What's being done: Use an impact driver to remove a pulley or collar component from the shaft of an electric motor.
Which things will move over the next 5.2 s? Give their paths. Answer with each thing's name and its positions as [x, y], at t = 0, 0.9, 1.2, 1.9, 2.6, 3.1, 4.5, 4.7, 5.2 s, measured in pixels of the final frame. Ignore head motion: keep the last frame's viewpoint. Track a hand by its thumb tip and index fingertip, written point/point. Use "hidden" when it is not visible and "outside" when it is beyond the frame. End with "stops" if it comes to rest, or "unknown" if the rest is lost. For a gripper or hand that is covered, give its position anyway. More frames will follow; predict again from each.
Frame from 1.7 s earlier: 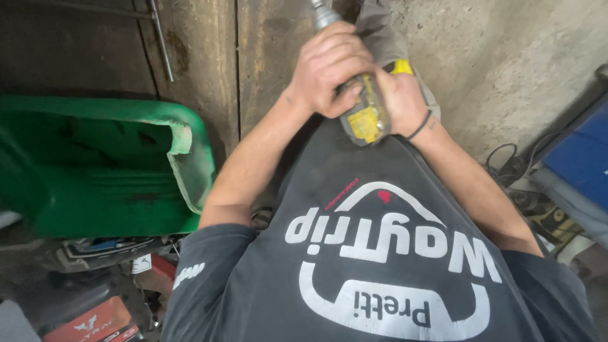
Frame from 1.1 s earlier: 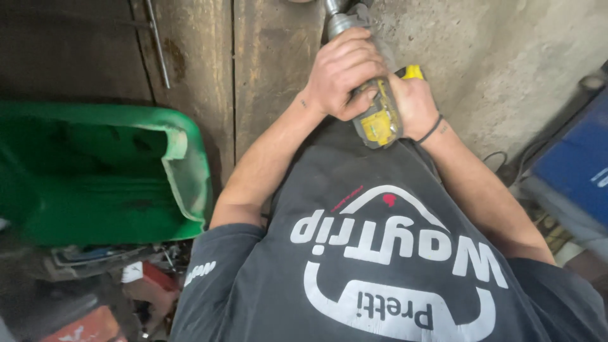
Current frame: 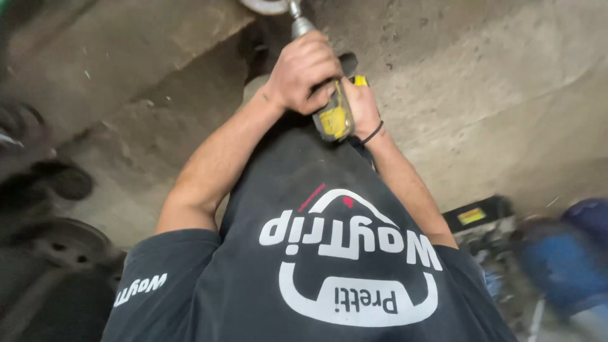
yellow and black cordless impact driver: [326, 95] [381, 49] [402, 38] [422, 20] [418, 19] [414, 18] outside stops
left hand: [332, 94]/[332, 76] [394, 42]/[385, 23] [411, 28]/[401, 12] [430, 10]/outside [424, 11]/outside [424, 7]/outside outside stops
right hand: [326, 100]/[332, 90] [388, 63]/[388, 45] [402, 45]/[400, 30] [417, 31]/[415, 16] [416, 29]/[413, 12] [424, 22]/[419, 7] [432, 12]/outside [434, 15]/outside [430, 17]/[429, 2]

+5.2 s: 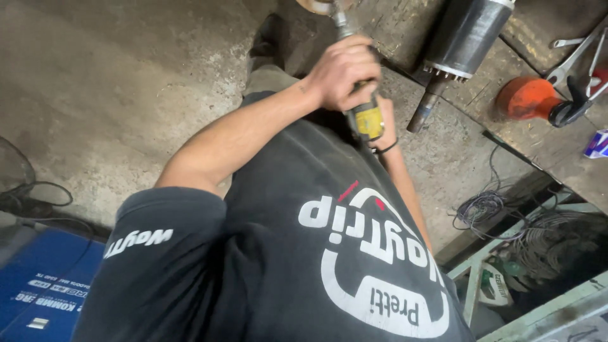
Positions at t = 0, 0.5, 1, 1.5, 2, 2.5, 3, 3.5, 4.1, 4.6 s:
yellow and black cordless impact driver: [361, 97] [363, 99] [370, 106] [383, 116] [337, 98] [275, 56] [283, 54] [289, 52] [306, 52] [307, 52]
round rusty metal pulley: [321, 4] [321, 4] [321, 4] outside outside outside outside outside hidden hidden
left hand: [371, 88]/[369, 80] [374, 88]/[373, 78] [381, 98]/[383, 89] outside/[306, 4] outside outside/[299, 3] outside/[298, 4] outside outside outside
right hand: [348, 112]/[355, 105] [353, 111]/[359, 106] [361, 114]/[366, 108] [367, 125]/[366, 122] [339, 98]/[336, 93] [279, 59]/[280, 49] [282, 66]/[287, 48] [282, 69]/[292, 44] [300, 68]/[311, 42] [305, 70]/[321, 40]

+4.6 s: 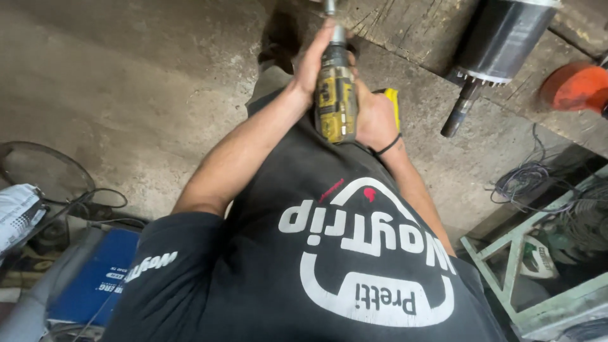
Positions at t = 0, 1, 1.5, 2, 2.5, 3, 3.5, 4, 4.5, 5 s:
yellow and black cordless impact driver: [336, 93] [359, 99] [347, 94] [367, 89] [376, 99] [383, 88] [374, 91] [384, 91] [379, 93] [380, 95]
left hand: [327, 24]/[350, 36] [340, 37]/[355, 44] [333, 37]/[349, 46] [347, 38]/[368, 47] [351, 46]/[376, 41] [355, 39]/[378, 37] [349, 40]/[373, 36] [355, 46]/[377, 44] [352, 43]/[378, 39] [352, 46]/[378, 38]
right hand: [336, 110]/[349, 81] [355, 116]/[363, 91] [353, 112]/[358, 84] [367, 116]/[373, 70] [385, 114]/[386, 71] [385, 111]/[389, 74] [386, 109]/[386, 65] [386, 116]/[387, 68] [390, 109]/[394, 71] [392, 107]/[394, 71]

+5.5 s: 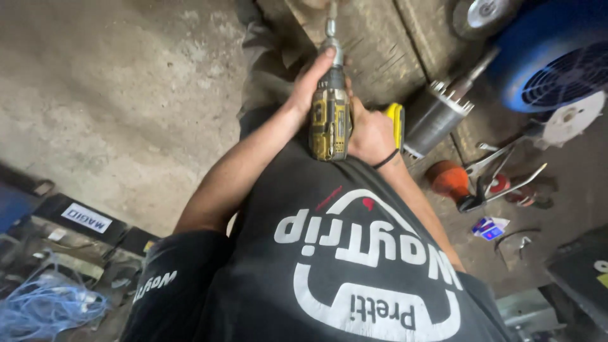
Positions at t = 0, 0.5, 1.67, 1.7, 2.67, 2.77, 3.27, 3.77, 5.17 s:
yellow and black cordless impact driver: [331, 112] [330, 101] [344, 100] [347, 100] [313, 64] [298, 59] [294, 64] [308, 72] [339, 72]
left hand: [326, 44]/[347, 56] [324, 35]/[348, 46] [340, 36]/[360, 49] [341, 37]/[361, 50] unknown
right hand: [331, 125]/[347, 93] [335, 118]/[351, 87] [342, 122]/[361, 93] [345, 123]/[363, 95] [318, 79]/[337, 53] [300, 76]/[321, 48] [292, 84]/[315, 65] [309, 93]/[329, 69] [351, 94]/[364, 61]

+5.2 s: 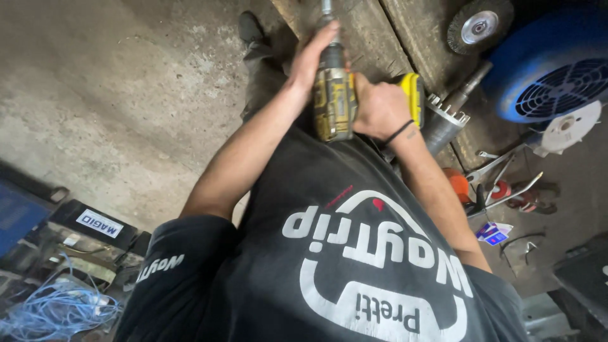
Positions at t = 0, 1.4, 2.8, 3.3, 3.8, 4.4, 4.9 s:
yellow and black cordless impact driver: [333, 92] [291, 94] [342, 112] [275, 69] [240, 52] [231, 45] [238, 60]
left hand: [332, 27]/[338, 35] [285, 27]/[295, 37] unknown
right hand: [345, 112]/[357, 81] [306, 120]/[312, 90] [341, 108]/[352, 99] [269, 89]/[298, 62] [229, 69]/[263, 54] [230, 70]/[259, 56] [238, 83]/[263, 69]

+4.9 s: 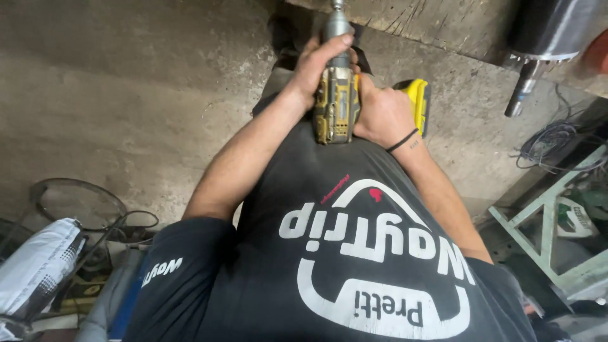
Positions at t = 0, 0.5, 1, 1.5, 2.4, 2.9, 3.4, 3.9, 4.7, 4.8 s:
yellow and black cordless impact driver: [336, 91] [336, 92] [340, 91] [373, 86] [391, 82] [407, 81] [435, 65] [440, 63] [431, 71] [440, 57]
left hand: [343, 37]/[349, 31] [344, 39]/[350, 31] [347, 39]/[350, 32] [373, 33]/[375, 28] [386, 31]/[390, 33] [396, 32]/[395, 27] [423, 18]/[422, 13] [430, 15]/outside [418, 21]/[423, 13] [423, 14]/[427, 7]
right hand: [346, 109]/[360, 84] [345, 108]/[361, 85] [356, 108]/[368, 85] [385, 101]/[394, 72] [415, 94]/[419, 65] [434, 91]/[430, 59] [455, 81]/[453, 43] [469, 70]/[466, 36] [469, 71]/[459, 40] [472, 69]/[464, 35]

